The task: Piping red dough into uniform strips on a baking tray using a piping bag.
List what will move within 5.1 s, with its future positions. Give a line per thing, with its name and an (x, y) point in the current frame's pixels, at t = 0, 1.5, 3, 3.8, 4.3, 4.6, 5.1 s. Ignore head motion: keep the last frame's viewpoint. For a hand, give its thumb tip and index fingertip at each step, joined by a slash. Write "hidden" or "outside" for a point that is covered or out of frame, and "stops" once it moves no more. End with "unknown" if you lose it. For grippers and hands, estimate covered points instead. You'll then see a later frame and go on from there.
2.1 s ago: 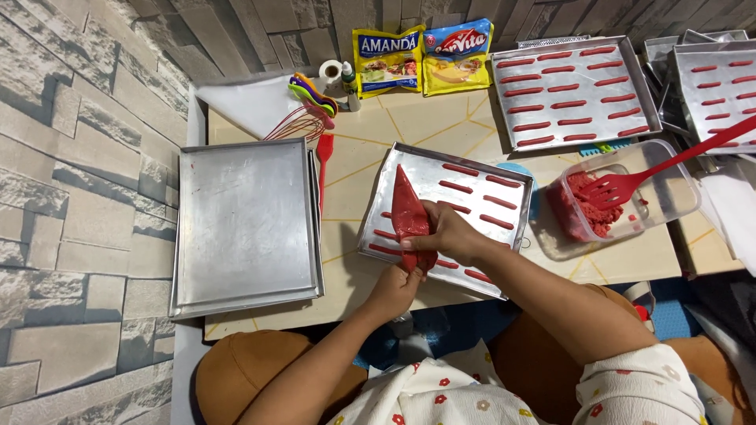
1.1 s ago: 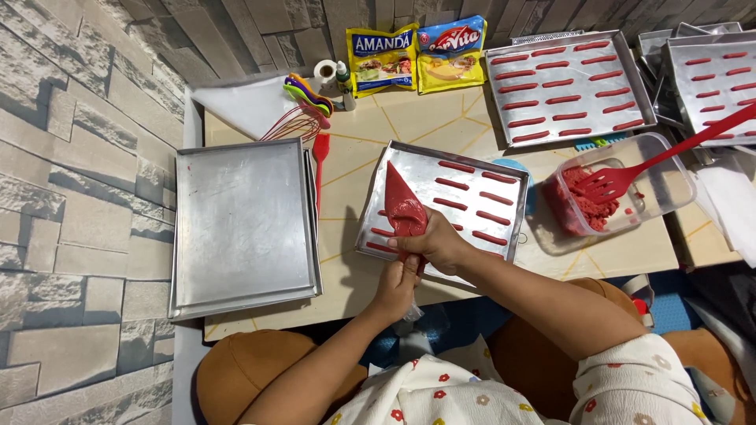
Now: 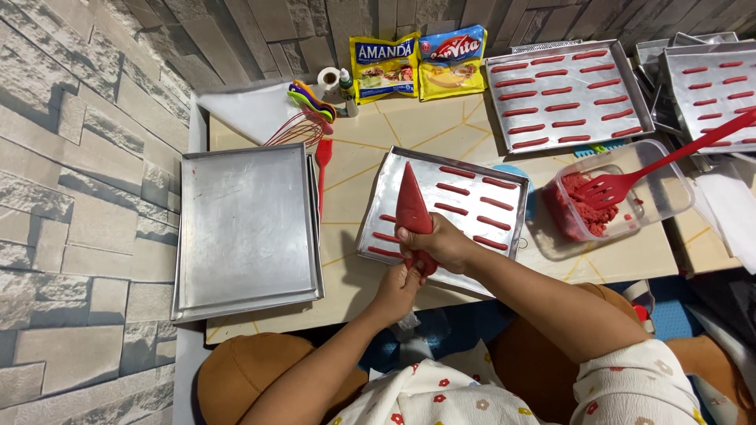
piping bag of red dough: (412, 215) (405, 207) (410, 226) (390, 212) (412, 189) (407, 193) (398, 190)
left hand: (419, 260)/(422, 284) (385, 239)/(396, 247) (402, 263)/(402, 296) (405, 239)/(404, 245) (422, 251)/(421, 251) (427, 263)/(427, 260) (389, 237)/(408, 249)
right hand: (394, 237)/(400, 241) (398, 225)/(392, 220) (407, 255)/(400, 257) (403, 220)/(382, 247) (415, 215)/(412, 227) (414, 218)/(412, 227) (414, 211)/(410, 228)

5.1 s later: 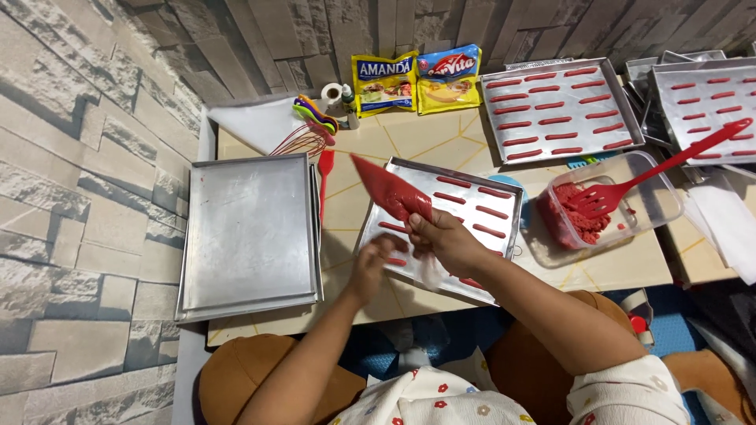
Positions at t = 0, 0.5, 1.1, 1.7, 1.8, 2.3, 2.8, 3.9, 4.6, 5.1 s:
piping bag of red dough: (396, 195) (346, 234) (354, 234) (354, 232) (354, 233) (359, 229) (356, 231) (357, 231) (363, 224) (405, 245)
left hand: (387, 240)/(405, 253) (359, 215)/(352, 220) (371, 224)/(360, 219) (391, 237)/(362, 219) (391, 239)/(363, 220) (370, 217)/(362, 213) (389, 235)/(367, 221) (375, 224)/(364, 218) (395, 238)/(372, 216) (435, 272)/(396, 236)
right hand: (410, 215)/(407, 232) (391, 245)/(394, 234) (373, 258)/(379, 277) (380, 265)/(393, 272) (379, 265)/(388, 274) (391, 252)/(393, 242) (378, 261)/(387, 267) (379, 251)/(382, 265) (372, 263)/(376, 273) (382, 222)/(378, 231)

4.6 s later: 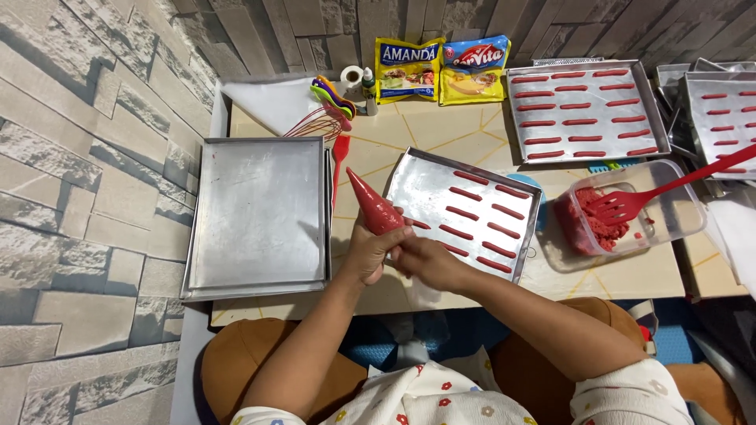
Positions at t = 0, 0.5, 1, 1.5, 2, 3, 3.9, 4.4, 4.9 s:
piping bag of red dough: (380, 214) (421, 239) (443, 224) (467, 218) (446, 221) (447, 221) (454, 223) (459, 225) (463, 228)
left hand: (413, 231)/(389, 206) (451, 268)/(412, 228) (447, 256)/(457, 262) (472, 256)/(489, 257) (452, 240)/(458, 239) (454, 237)/(454, 236) (463, 242)/(459, 240) (468, 245)/(468, 241) (471, 248)/(474, 244)
right hand: (388, 254)/(391, 265) (402, 213)/(396, 222) (438, 188)/(429, 199) (442, 187)/(445, 206) (409, 190)/(421, 205) (406, 197)/(416, 204) (415, 200)/(424, 206) (425, 201)/(427, 208) (429, 205)/(432, 210)

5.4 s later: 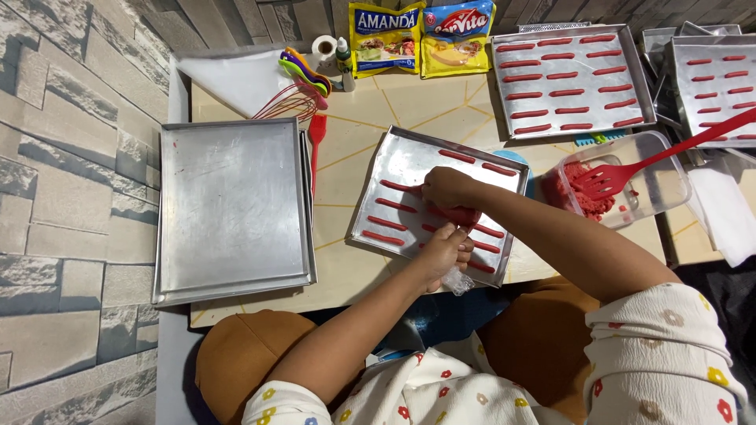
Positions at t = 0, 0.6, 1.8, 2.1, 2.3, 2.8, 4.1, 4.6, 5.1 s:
piping bag of red dough: (455, 213) (456, 215) (442, 216) (424, 225) (425, 229) (411, 230) (423, 240) (425, 237) (417, 232)
left hand: (464, 232)/(465, 232) (465, 234)/(469, 230) (462, 253)/(446, 216) (439, 258)/(436, 252) (439, 259)/(437, 261) (435, 252)/(433, 253) (437, 254)/(431, 271) (438, 253)/(433, 268) (429, 249)/(427, 259)
right hand: (423, 189)/(425, 194) (427, 191)/(429, 196) (430, 208)/(432, 182) (399, 251)/(423, 209) (397, 249)/(411, 219) (396, 236)/(401, 238) (407, 212)/(407, 224) (414, 201)/(405, 209) (407, 216)/(397, 218)

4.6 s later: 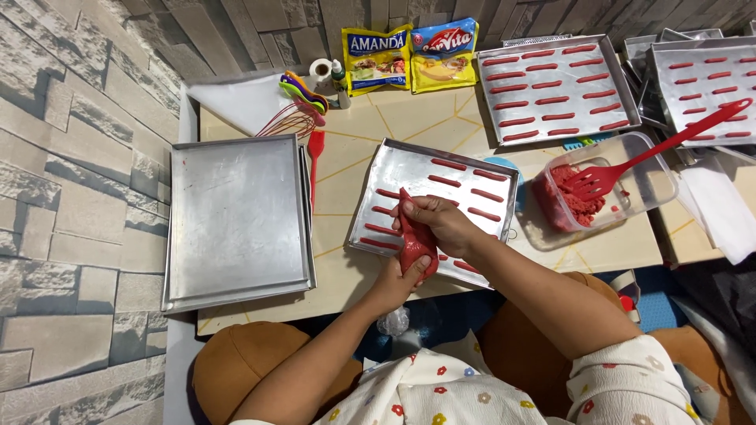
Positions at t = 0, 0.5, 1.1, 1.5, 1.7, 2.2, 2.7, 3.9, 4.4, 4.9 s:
piping bag of red dough: (415, 238) (408, 234) (392, 232) (394, 230) (404, 235) (402, 240) (406, 245) (441, 204) (429, 197) (430, 198)
left hand: (428, 253)/(424, 269) (420, 250)/(419, 261) (428, 255)/(416, 230) (420, 267)/(421, 256) (425, 274)/(423, 268) (429, 285)/(429, 281) (434, 273)/(428, 278) (436, 225)/(447, 241) (430, 212)/(443, 218) (431, 212)/(443, 218)
right hand: (402, 204)/(394, 212) (396, 218)/(387, 221) (393, 242)/(381, 237) (389, 246)/(383, 233) (385, 255)/(381, 231) (383, 231)/(392, 248) (394, 217)/(387, 237) (416, 172)/(415, 184) (400, 175)/(402, 183) (402, 174)/(404, 180)

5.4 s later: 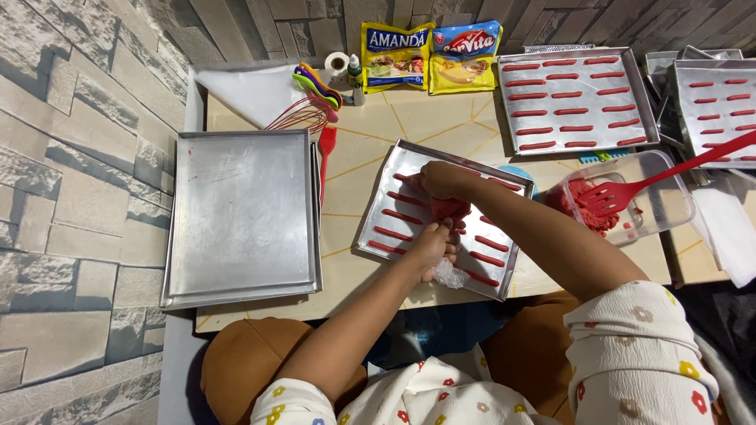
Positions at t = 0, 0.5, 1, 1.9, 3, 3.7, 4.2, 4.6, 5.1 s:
piping bag of red dough: (446, 207) (454, 209) (460, 213) (468, 217) (388, 197) (392, 207) (427, 219) (430, 222) (423, 226)
metal baking tray with red dough strips: (445, 217) (445, 217) (445, 217) (445, 217) (445, 217) (425, 234) (428, 240) stops
left hand: (449, 220)/(452, 228) (457, 223)/(456, 233) (464, 225)/(459, 236) (472, 232)/(470, 242) (407, 203)/(393, 193) (407, 213)/(401, 209) (436, 234)/(433, 244) (428, 238)/(437, 258) (423, 255)/(441, 253)
right hand: (422, 179)/(421, 183) (430, 180)/(428, 183) (436, 179)/(434, 186) (444, 187)/(444, 191) (476, 167)/(474, 155) (479, 188)/(470, 185) (421, 236)/(402, 218) (402, 240)/(400, 215) (403, 217)/(406, 234)

